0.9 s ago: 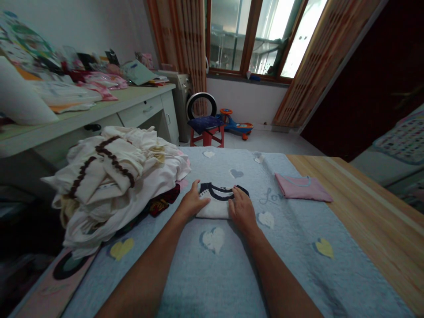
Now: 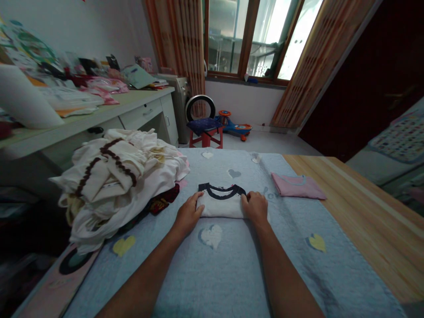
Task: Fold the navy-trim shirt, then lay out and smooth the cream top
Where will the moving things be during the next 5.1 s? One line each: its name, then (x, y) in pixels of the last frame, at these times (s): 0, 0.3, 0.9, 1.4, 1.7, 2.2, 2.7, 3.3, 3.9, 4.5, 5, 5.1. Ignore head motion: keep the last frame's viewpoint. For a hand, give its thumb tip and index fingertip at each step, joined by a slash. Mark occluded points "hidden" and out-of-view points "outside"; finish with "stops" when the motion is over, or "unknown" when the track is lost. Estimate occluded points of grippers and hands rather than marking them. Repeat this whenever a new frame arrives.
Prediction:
white shirt with navy trim: (222, 201) (221, 201) (220, 202) (220, 202) (220, 203) (264, 191) (299, 181) (299, 186) (298, 184) (296, 184) (299, 184) (300, 184)
left hand: (202, 205)/(203, 193) (202, 205)/(205, 195) (203, 206)/(209, 195) (203, 207)/(207, 196) (203, 207)/(209, 196) (247, 195)/(252, 183) (282, 181)/(288, 173) (281, 186)/(285, 178) (292, 187)/(292, 180) (288, 199)/(288, 187) (255, 210)/(257, 199) (245, 210)/(247, 199)
right hand: (244, 195)/(248, 198) (240, 198)/(244, 197) (237, 197)/(241, 197) (239, 196)/(239, 195) (237, 197)/(239, 196) (282, 186)/(280, 183) (315, 178)/(316, 177) (314, 183)/(315, 183) (307, 178)/(307, 175) (292, 182)/(294, 177) (286, 179)/(290, 177) (285, 180)/(289, 177)

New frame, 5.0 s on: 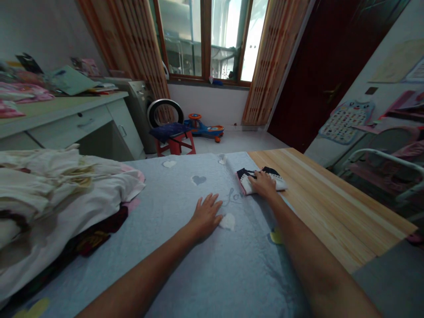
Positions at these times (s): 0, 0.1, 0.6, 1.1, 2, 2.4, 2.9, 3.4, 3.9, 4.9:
cream top with brown trim: (10, 205) (10, 205) (10, 205) (10, 205) (10, 205) (10, 205) (10, 205) (7, 209) (35, 216) (51, 240)
left hand: (220, 217)/(223, 203) (209, 219)/(212, 206) (173, 232)/(178, 216) (175, 231)/(177, 217) (171, 231)/(173, 218) (170, 232)/(174, 220) (76, 226)/(55, 210) (80, 222)/(60, 203) (120, 236)/(125, 215) (60, 264)/(81, 255)
right hand: (250, 177)/(255, 174) (249, 179)/(254, 174) (221, 189)/(224, 179) (200, 208)/(205, 197) (201, 207)/(206, 197) (202, 207)/(207, 197) (202, 207)/(207, 197) (202, 208)/(207, 197) (202, 207)/(207, 197) (73, 258)/(80, 235)

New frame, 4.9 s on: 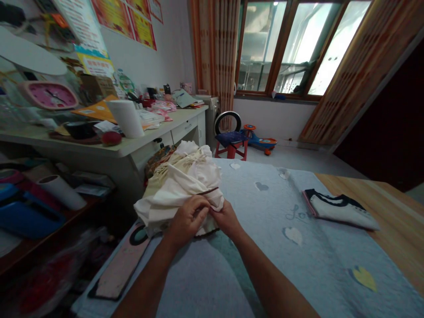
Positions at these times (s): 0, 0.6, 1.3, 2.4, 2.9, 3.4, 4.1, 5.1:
cream top with brown trim: (185, 194) (251, 203) (260, 211) stops
white garment with ties: hidden (200, 228) (199, 210) (191, 169) (192, 168) (187, 168) (183, 164) (179, 163)
left hand: (206, 209)/(210, 209) (195, 206)/(186, 189) (199, 203)/(200, 192) (188, 151)/(179, 136) (188, 163)/(181, 147) (183, 159)/(176, 146) (176, 155)/(164, 139) (216, 181)/(216, 167)
right hand: (205, 209)/(204, 197) (272, 192)/(271, 189) (278, 204)/(277, 200) (275, 203)/(273, 201) stops

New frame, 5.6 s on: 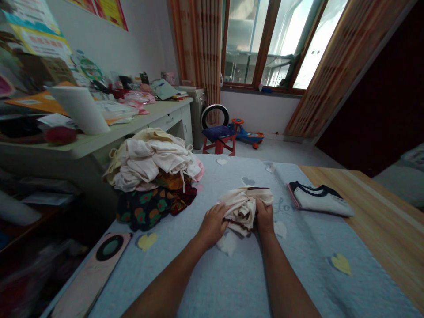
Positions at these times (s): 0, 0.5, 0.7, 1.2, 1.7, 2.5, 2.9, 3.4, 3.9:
cream top with brown trim: (243, 208) (240, 209) (235, 205) (229, 200) (226, 201) (220, 200) (224, 203) (223, 205) (223, 210)
left hand: (226, 222)/(231, 208) (218, 203)/(219, 207) (206, 196)/(207, 199) (212, 206)/(206, 191) (234, 239)/(238, 210) (211, 200)/(217, 198) (223, 210)/(216, 195) (218, 210)/(223, 201) (210, 202)/(210, 196)
right hand: (257, 199)/(255, 194) (248, 201)/(251, 195) (250, 200)/(251, 196) (243, 204)/(243, 198) (241, 205)/(240, 201) (232, 215)/(235, 195) (236, 207)/(233, 199) (238, 208)/(236, 201) (241, 204)/(248, 195)

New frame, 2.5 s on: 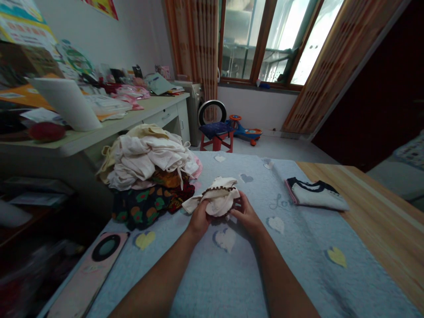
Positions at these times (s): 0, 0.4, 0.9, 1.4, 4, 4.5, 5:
cream top with brown trim: (219, 197) (223, 200) (222, 203) (222, 207) (230, 207) (228, 217) (226, 209)
left hand: (209, 198)/(215, 195) (222, 207)/(215, 192) (217, 207)/(222, 198) (209, 199)/(208, 193) (216, 210)/(224, 198) (217, 210)/(220, 201) (211, 200)/(210, 192)
right hand: (231, 212)/(234, 192) (235, 203)/(231, 196) (237, 205)/(234, 198) (240, 201)/(246, 191) (235, 207)/(231, 198) (232, 209)/(225, 208) (254, 197)/(244, 195)

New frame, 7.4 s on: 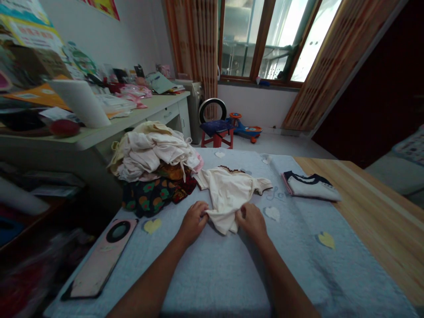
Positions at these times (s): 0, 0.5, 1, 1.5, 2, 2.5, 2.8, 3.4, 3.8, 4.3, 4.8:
cream top with brown trim: (229, 196) (230, 196) (232, 194) (231, 195) (234, 206) (234, 206) (233, 210) (232, 209) (230, 207) stops
left hand: (208, 214)/(211, 214) (206, 206)/(205, 206) (206, 213)/(207, 211) (205, 208)/(205, 207) (200, 235)/(200, 234) (189, 229)/(190, 233) (189, 236)/(194, 237) (195, 234)/(201, 227) (222, 262)/(227, 255) (225, 247)/(230, 249) (238, 247)/(237, 250)
right hand: (238, 211)/(241, 212) (248, 210)/(247, 205) (261, 203)/(262, 201) (258, 205)/(256, 200) (269, 218)/(268, 217) (271, 225)/(270, 216) (273, 230)/(271, 222) (264, 238)/(261, 235) (252, 236)/(248, 229) (252, 230)/(248, 221) (250, 229)/(246, 219)

